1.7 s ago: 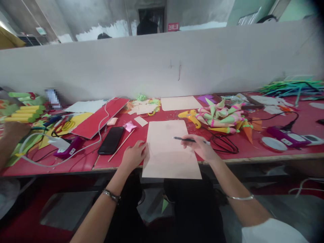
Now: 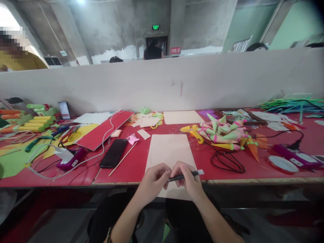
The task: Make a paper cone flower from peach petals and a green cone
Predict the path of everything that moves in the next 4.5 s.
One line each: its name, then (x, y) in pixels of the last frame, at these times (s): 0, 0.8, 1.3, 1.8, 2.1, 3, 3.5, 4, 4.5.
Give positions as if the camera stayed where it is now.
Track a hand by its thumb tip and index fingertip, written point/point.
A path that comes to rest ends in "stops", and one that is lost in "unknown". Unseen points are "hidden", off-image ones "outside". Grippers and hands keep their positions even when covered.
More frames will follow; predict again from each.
black pen: (182, 176) (136, 131) stops
large peach paper sheet: (171, 161) (174, 164) (166, 167) (164, 165) stops
red and yellow handled scissors: hidden hidden hidden hidden hidden (148, 101) (154, 130) (154, 141) (184, 145)
left hand: (172, 170)/(173, 180) (147, 143)/(146, 142) (148, 157)/(150, 156) (147, 159)/(148, 162) (147, 162)/(148, 162) (148, 163)/(149, 159) (143, 142)/(146, 133) (156, 140)/(158, 140) (135, 173)/(136, 188)
right hand: (179, 164)/(174, 179) (190, 186)/(178, 174) (165, 174)/(159, 172) (148, 129)/(148, 126) (147, 127)/(146, 124) (156, 91)/(154, 93) (172, 131)/(173, 133) (158, 155)/(157, 145) (174, 146)/(174, 154)

